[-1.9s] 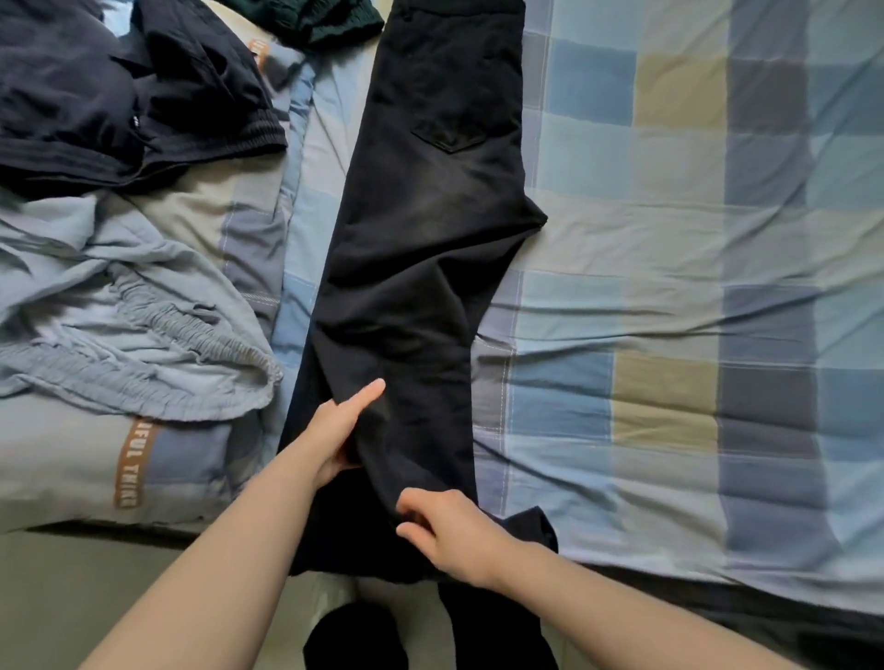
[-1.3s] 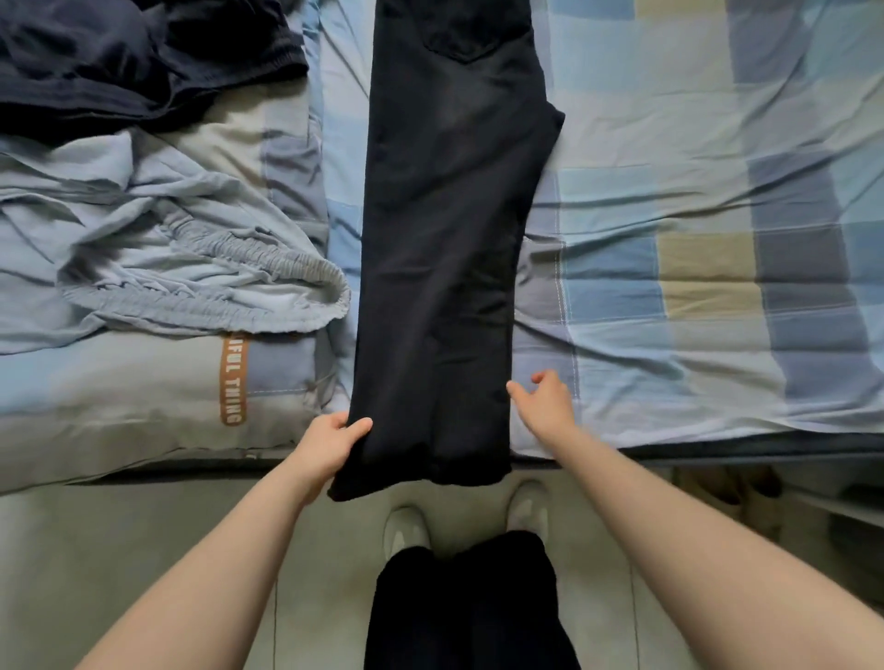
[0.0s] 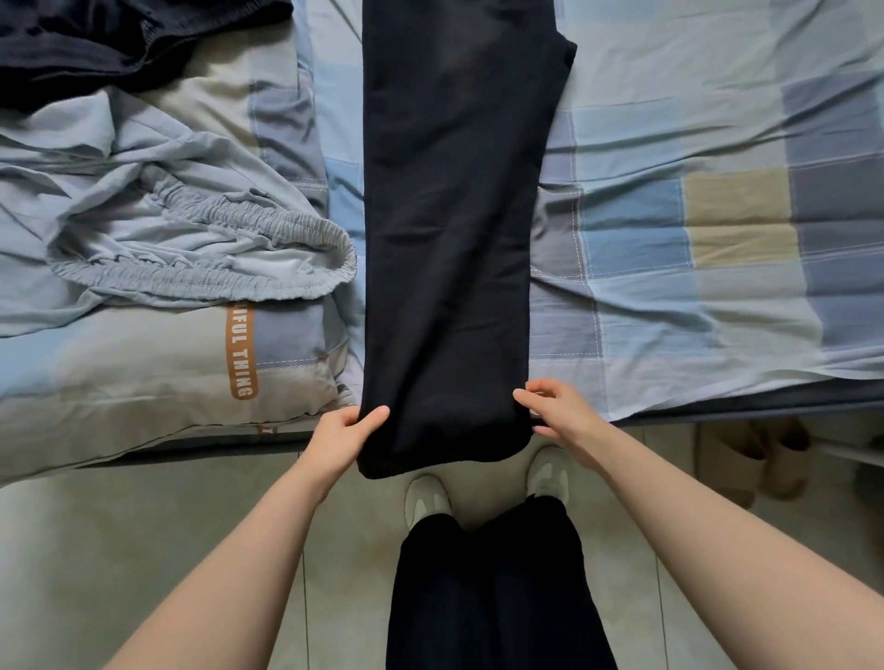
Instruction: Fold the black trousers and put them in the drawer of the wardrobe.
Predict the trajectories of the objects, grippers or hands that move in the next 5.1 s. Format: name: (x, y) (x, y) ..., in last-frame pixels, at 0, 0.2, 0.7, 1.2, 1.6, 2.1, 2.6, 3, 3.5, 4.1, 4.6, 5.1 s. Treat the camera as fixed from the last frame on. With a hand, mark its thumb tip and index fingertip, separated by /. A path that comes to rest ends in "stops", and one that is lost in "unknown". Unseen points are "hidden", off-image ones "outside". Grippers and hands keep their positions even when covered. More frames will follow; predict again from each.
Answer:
black trousers: (450, 207) (454, 207) (457, 220) (459, 241) (462, 172) (462, 111) (462, 115) (479, 129) (498, 220) (497, 102) (477, 114) (487, 106)
left hand: (383, 408)/(383, 430) (374, 405)/(387, 426) (388, 447)/(375, 443) (385, 525)/(368, 474) (372, 410)/(391, 407) (397, 283)/(374, 273) (398, 328)/(388, 325) (416, 344)/(409, 357) (417, 499)/(413, 443) (392, 59)/(387, 78) (418, 237)/(409, 224) (454, 151)/(443, 96)
right hand: (516, 392)/(518, 388) (546, 396)/(534, 397) (527, 408)/(520, 407) (558, 474)/(550, 483) (574, 397)/(557, 386) (548, 258)/(543, 270) (547, 300)/(535, 304) (585, 325)/(578, 339) (624, 472)/(616, 446) (666, 41)/(638, 54) (548, 223)/(563, 225) (552, 241)/(584, 243)

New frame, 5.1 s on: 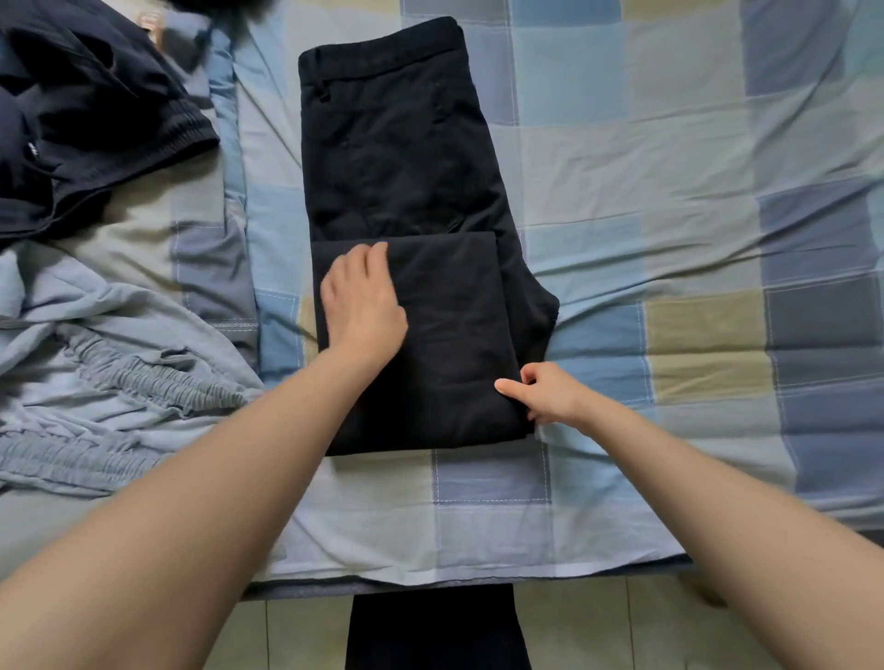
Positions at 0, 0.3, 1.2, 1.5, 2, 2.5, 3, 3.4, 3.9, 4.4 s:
black trousers: (421, 249) (437, 283) (400, 257) (400, 254) (411, 222) (405, 252) (404, 247) (410, 257) (412, 280) (397, 245)
left hand: (386, 298)/(373, 240) (453, 261)/(434, 217) (390, 410)/(407, 412) (406, 396)/(414, 396) (422, 270)/(420, 261) (375, 261)/(362, 253) (291, 295)/(360, 298) (328, 293)/(374, 283) (336, 299)/(363, 281) (332, 312)/(337, 299)
right hand: (497, 382)/(529, 389) (572, 308)/(571, 317) (486, 284)/(512, 287) (517, 295)/(536, 296) (459, 242)/(437, 302) (482, 296)/(488, 306) (501, 269)/(449, 272) (502, 266)/(446, 276) (498, 293)/(476, 274) (496, 243)/(504, 272)

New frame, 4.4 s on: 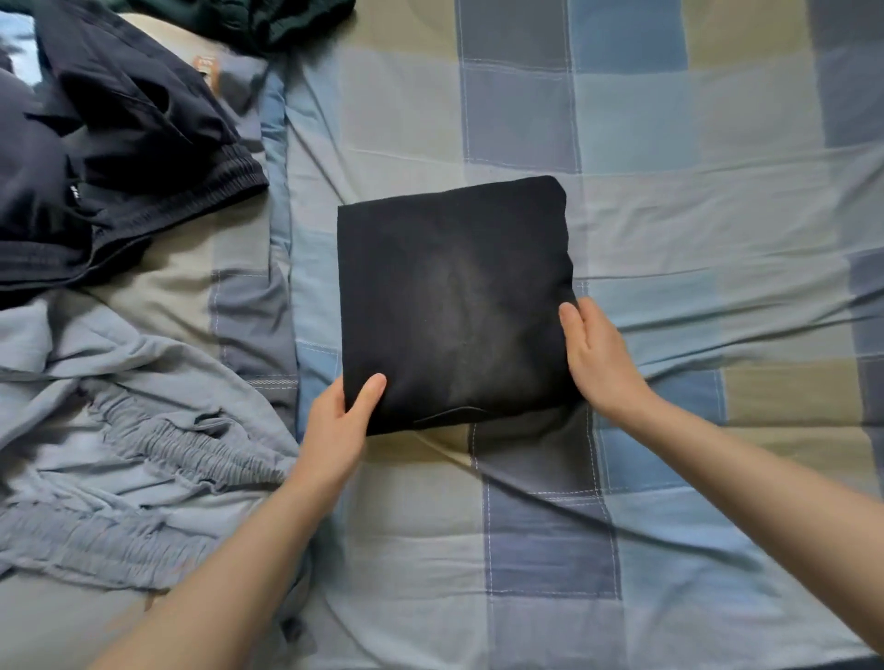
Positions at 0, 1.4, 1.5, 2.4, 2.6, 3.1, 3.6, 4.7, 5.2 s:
black trousers: (456, 304) (491, 432) (515, 470) hidden hidden hidden hidden hidden hidden
left hand: (382, 376)/(388, 362) (401, 473)/(384, 421) (404, 524)/(382, 459) unknown
right hand: (566, 303)/(574, 336) (571, 453)/(597, 376) (632, 516)/(668, 421) unknown

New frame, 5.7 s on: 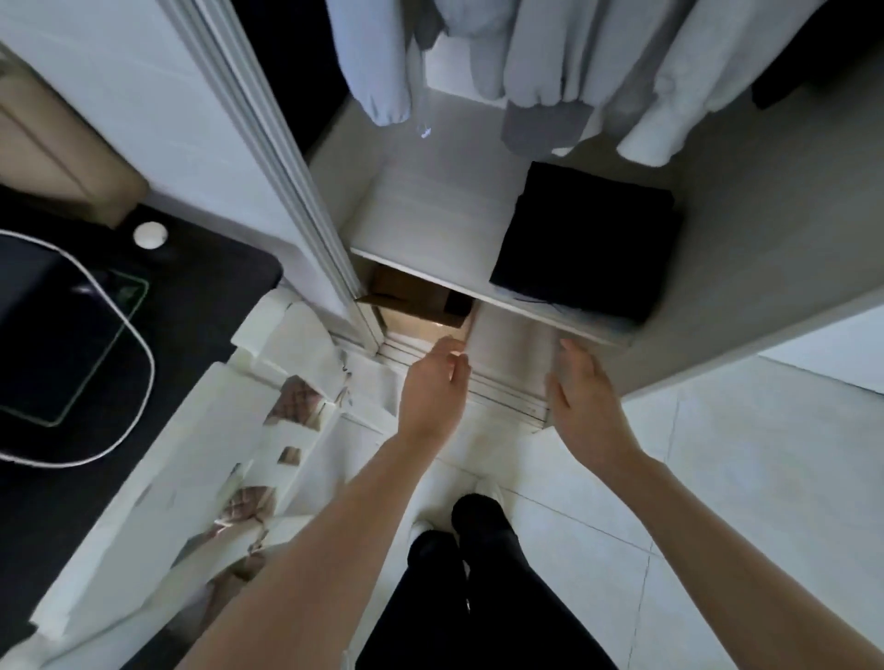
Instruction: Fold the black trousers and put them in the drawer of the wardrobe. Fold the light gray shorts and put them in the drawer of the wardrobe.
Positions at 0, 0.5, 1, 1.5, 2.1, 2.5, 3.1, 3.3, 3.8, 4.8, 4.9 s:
left hand: (458, 358)/(464, 350) outside/(307, 669) outside outside outside outside outside unknown
right hand: (551, 377)/(564, 339) (412, 571)/(384, 522) outside outside outside outside outside unknown

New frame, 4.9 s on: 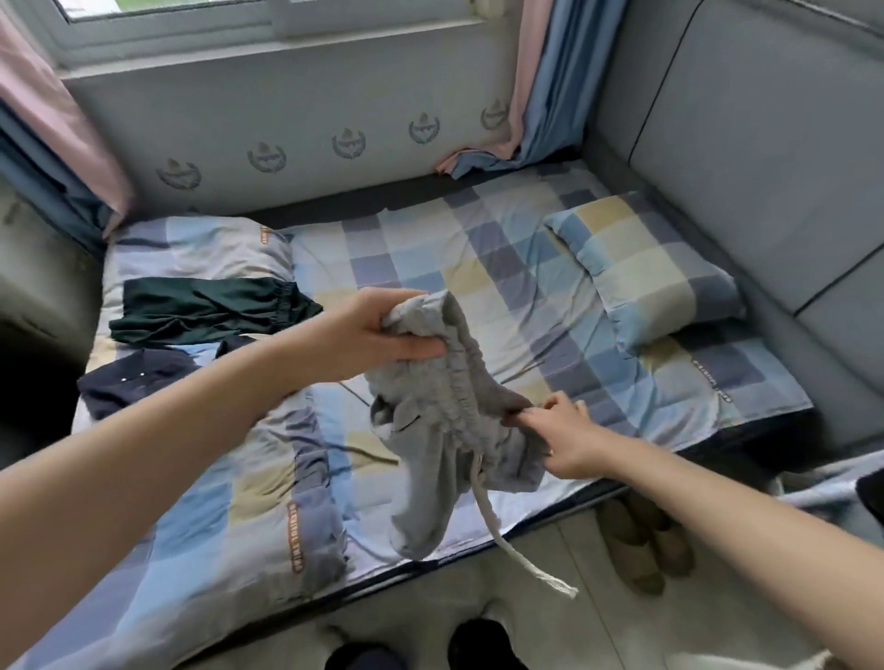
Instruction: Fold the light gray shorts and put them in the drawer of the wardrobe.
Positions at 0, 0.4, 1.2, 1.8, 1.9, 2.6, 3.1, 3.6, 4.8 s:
light gray shorts: (442, 421) (474, 404) (464, 307) (498, 340) (504, 351) (476, 428) (468, 412) (448, 392) (445, 389)
left hand: (439, 348)/(443, 338) (350, 344)/(384, 307) (320, 282)/(325, 281) (356, 353)/(364, 353) (356, 360)/(366, 359) (388, 385)/(382, 383) (378, 361)/(381, 359) (433, 413)/(433, 414) (438, 400)/(439, 400)
right hand: (549, 453)/(509, 424) (616, 395)/(598, 382) (611, 244)/(609, 230) (612, 296)/(628, 293) (616, 290)/(630, 292) (528, 354)/(525, 344) (503, 329)/(500, 328) (477, 380)/(468, 378) (468, 426)/(463, 425)

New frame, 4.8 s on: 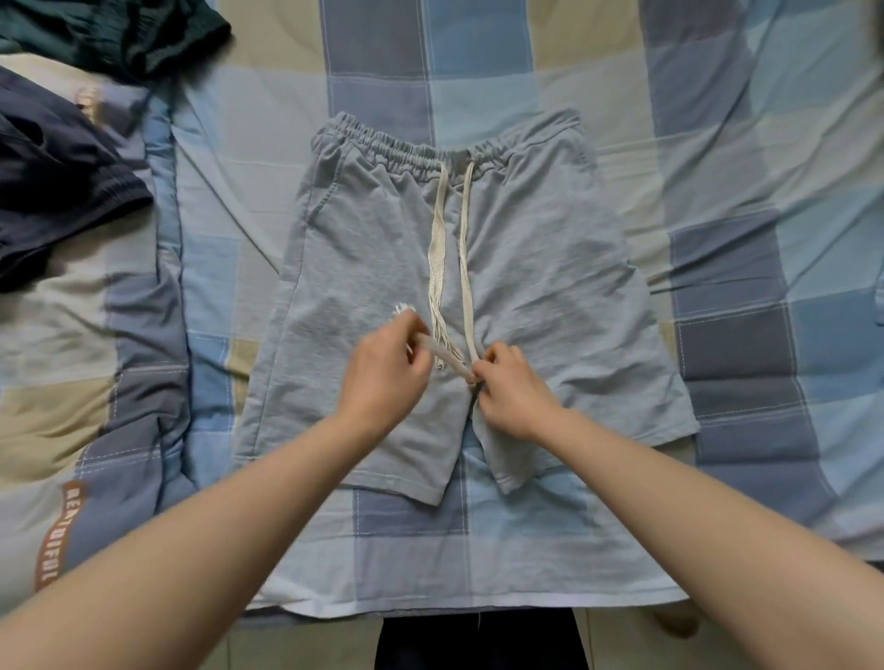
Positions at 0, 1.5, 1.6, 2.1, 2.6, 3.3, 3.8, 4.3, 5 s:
light gray shorts: (453, 304) (445, 302) (444, 300) (403, 316) (350, 332) (363, 322) (374, 294) (365, 294) (384, 327)
left hand: (421, 346)/(422, 345) (599, 392)/(593, 377) (590, 393)/(592, 381) (450, 386)/(426, 381) (278, 422)/(272, 439) (259, 425)/(247, 424) (282, 425)/(285, 434) (279, 422)/(285, 423) (385, 475)/(388, 432)
right hand: (480, 390)/(473, 381) (641, 265)/(631, 271) (617, 223)/(611, 233) (513, 129)/(517, 135) (331, 147)/(322, 168) (442, 166)/(465, 185) (420, 85)/(427, 99) (425, 384)/(429, 377) (490, 416)/(498, 414)

